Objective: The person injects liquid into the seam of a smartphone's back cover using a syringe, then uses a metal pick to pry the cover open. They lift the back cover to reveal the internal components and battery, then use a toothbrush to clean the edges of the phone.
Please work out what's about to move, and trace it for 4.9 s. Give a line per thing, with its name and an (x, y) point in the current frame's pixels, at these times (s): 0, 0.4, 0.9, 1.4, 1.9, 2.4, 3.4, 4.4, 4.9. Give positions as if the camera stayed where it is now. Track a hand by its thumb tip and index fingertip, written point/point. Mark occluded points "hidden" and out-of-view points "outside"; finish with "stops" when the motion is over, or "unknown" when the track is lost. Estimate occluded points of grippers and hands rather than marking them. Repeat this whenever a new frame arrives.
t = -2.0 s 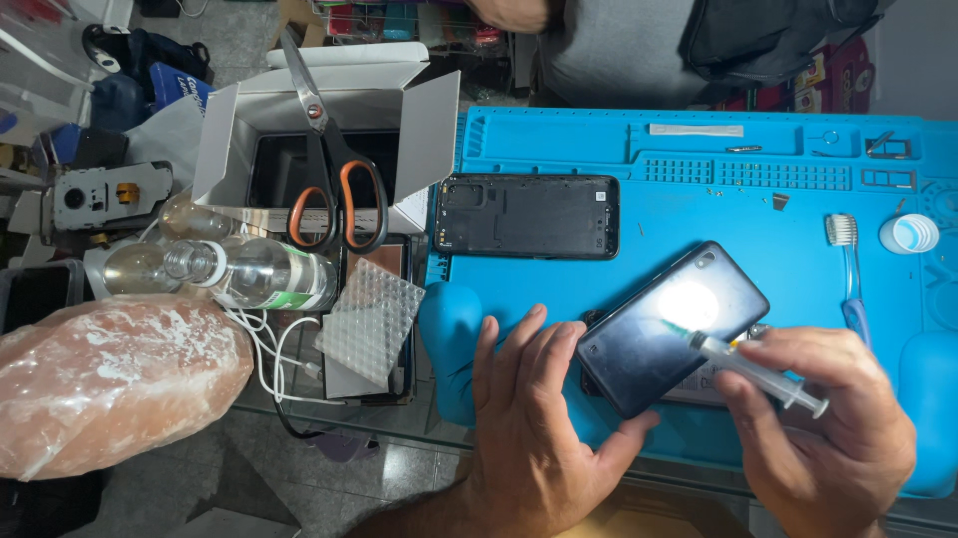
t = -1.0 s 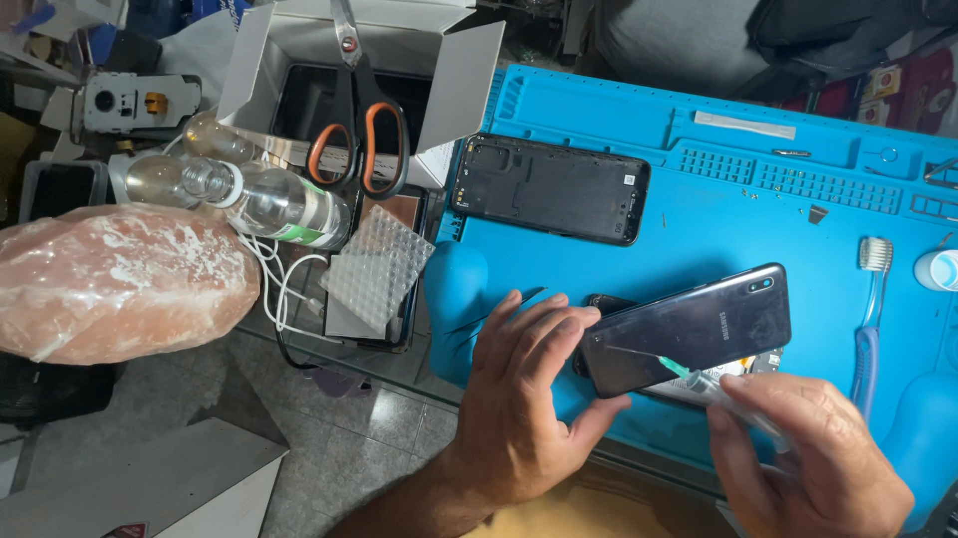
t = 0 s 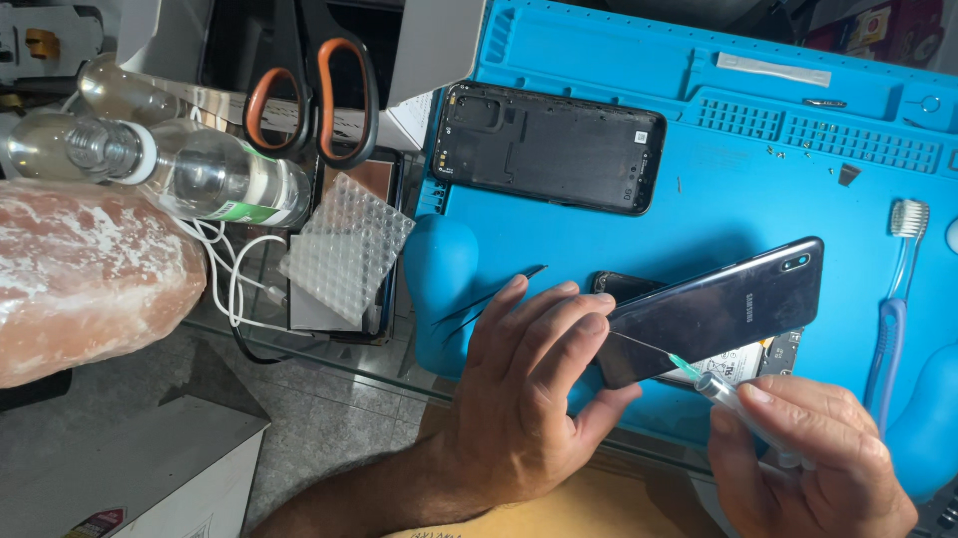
clear plastic syringe: (737, 407) (735, 410) (737, 408) (735, 413) (734, 413) (734, 422) (789, 450) (763, 445) (760, 443)
metal needle with green hub: (665, 353) (663, 354) (665, 353) (663, 356) (662, 356) (660, 360) (697, 384) (655, 364) (649, 364)
right hand: (720, 394)/(754, 395) (718, 397)/(754, 396) (719, 397)/(754, 393) (714, 399)/(749, 399) (713, 402)/(749, 405) (708, 408)/(745, 414) (744, 431)/(794, 414) (711, 420)/(752, 412) (705, 420)/(746, 408)

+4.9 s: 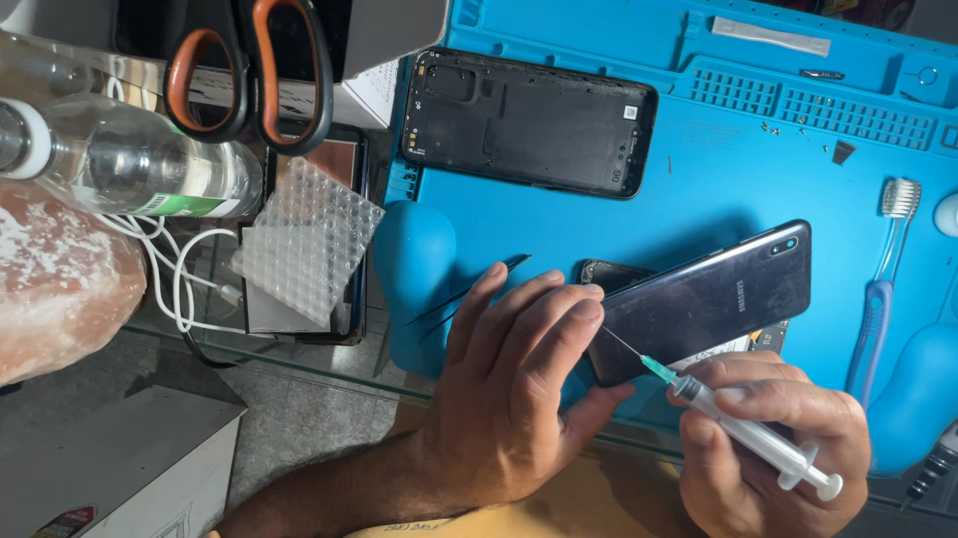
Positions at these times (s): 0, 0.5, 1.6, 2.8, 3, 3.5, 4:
right hand: (697, 414)/(739, 400) (700, 413)/(739, 401) (702, 410)/(740, 398) (714, 408)/(757, 393) stops

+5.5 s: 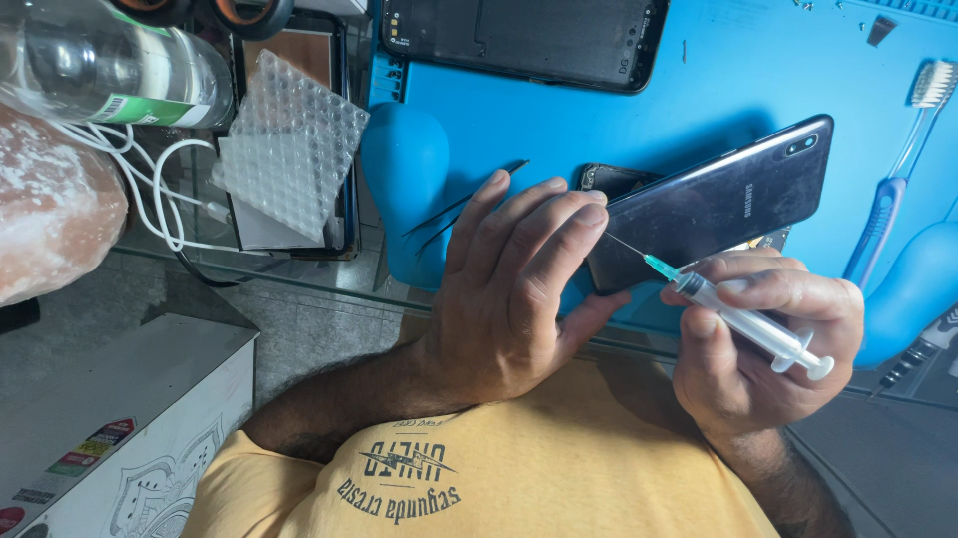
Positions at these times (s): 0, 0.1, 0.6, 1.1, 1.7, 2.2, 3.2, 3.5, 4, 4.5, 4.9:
dark blue Samsung back cover: (709, 205) (710, 204) (708, 198) (706, 205) (706, 205) (706, 205) (706, 205) (706, 205) (699, 193) stops
clear plastic syringe: (751, 324) (753, 322) (801, 321) (736, 342) (640, 359) (644, 342) (832, 107) stops
metal needle with green hub: (642, 254) (643, 252) (683, 256) hidden hidden (578, 347) (607, 337) (615, 335) (635, 232) (644, 246) (613, 329)
left hand: (635, 286)/(591, 220) (636, 285)/(590, 221) (648, 291)/(596, 198) (664, 351)/(655, 308) (585, 362)/(599, 329) (565, 329)/(553, 314) (594, 363)/(567, 363) (628, 403)/(602, 323) (645, 300)/(588, 188) (654, 309)/(586, 193) (580, 344)/(554, 316)
right hand: (704, 305)/(746, 292) (706, 304)/(749, 292) (793, 324)/(805, 292) (720, 344)/(744, 323) (655, 376)/(663, 363) (663, 345)/(652, 318) (614, 386)/(588, 343) (642, 378)/(630, 340) (664, 225)/(678, 239) (668, 241)/(689, 252) (636, 330)/(666, 330)

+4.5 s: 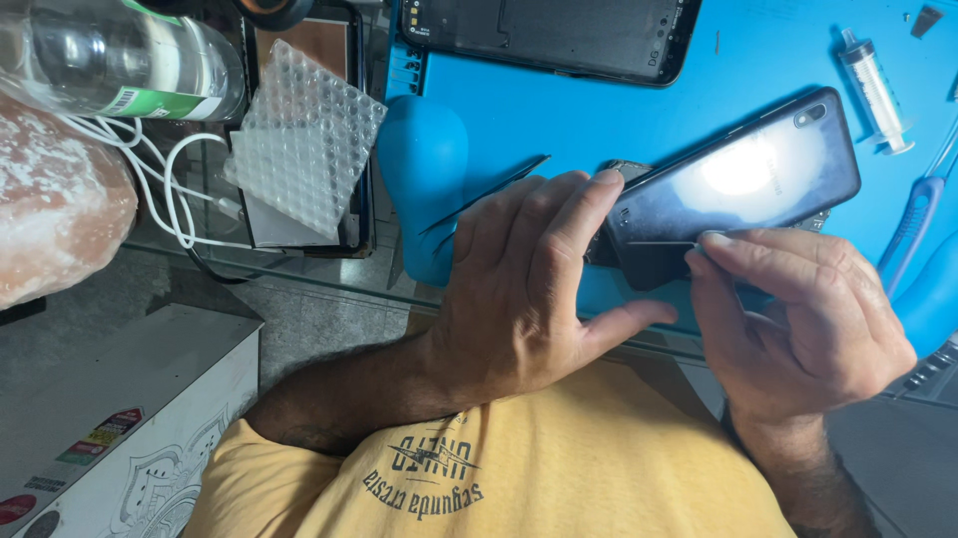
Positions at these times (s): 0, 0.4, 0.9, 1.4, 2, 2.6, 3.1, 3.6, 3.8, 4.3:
dark blue Samsung back cover: (730, 184) (728, 190) (728, 190) (732, 188) (733, 192) (730, 191) (733, 176) (381, 192) (394, 203) (703, 230)
metal needle with green hub: (669, 244) (637, 328) (700, 240) (666, 218) (673, 219) (804, 266) (810, 362) (719, 323) (722, 337) (795, 388)
left hand: (679, 309)/(615, 189) (609, 347)/(580, 317) (626, 290)/(593, 249) (667, 287)/(610, 181) (659, 278)/(613, 177) (681, 284)/(698, 112) (547, 413)/(536, 200) (424, 422)/(491, 223) (437, 439)/(504, 235) (611, 335)/(496, 197)
right hand: (695, 238)/(717, 250) (661, 330)/(693, 330) (720, 236)/(746, 253) (698, 207)/(716, 224) (705, 206)/(730, 228) (842, 274)/(866, 272) (845, 374)/(856, 358) (758, 326)/(760, 331) (750, 326)/(781, 334) (839, 390)/(850, 370)

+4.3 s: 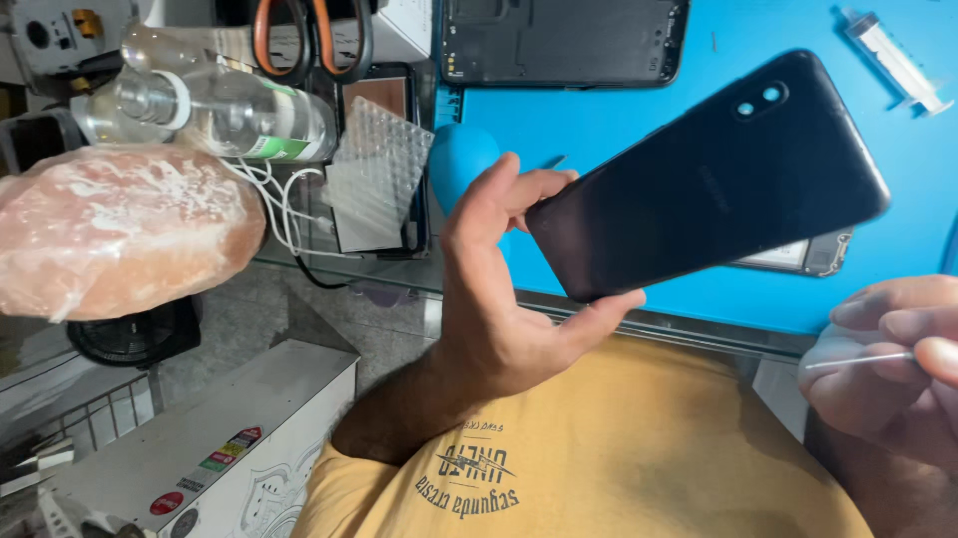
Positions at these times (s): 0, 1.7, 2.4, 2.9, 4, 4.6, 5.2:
dark blue Samsung back cover: (704, 182) (473, 106) (466, 96) (492, 104) (762, 185) (756, 185) (761, 177)
metal needle with green hub: (865, 359) hidden (723, 322) (720, 320) (812, 317) (748, 234) (695, 214)
left hand: (637, 293)/(512, 165) (407, 211)/(518, 154) (406, 199)/(520, 144) (413, 214)/(527, 155) (674, 268)/(626, 179) (700, 298)/(655, 162) (684, 253)/(640, 172)

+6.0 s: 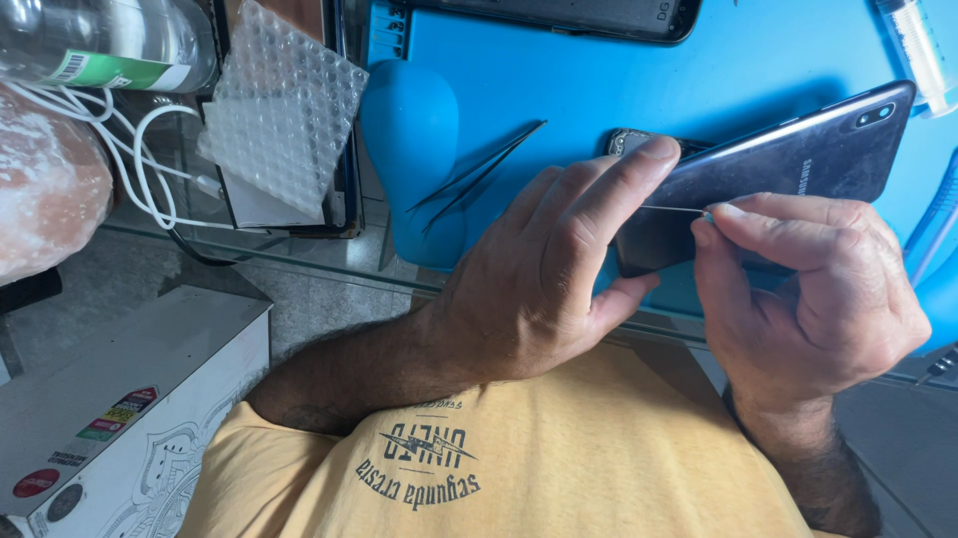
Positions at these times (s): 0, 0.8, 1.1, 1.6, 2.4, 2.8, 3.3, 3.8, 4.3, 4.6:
right hand: (703, 198)/(736, 226) (716, 205)/(746, 227) (726, 192)/(751, 217) (711, 195)/(741, 218) (713, 198)/(742, 221) stops

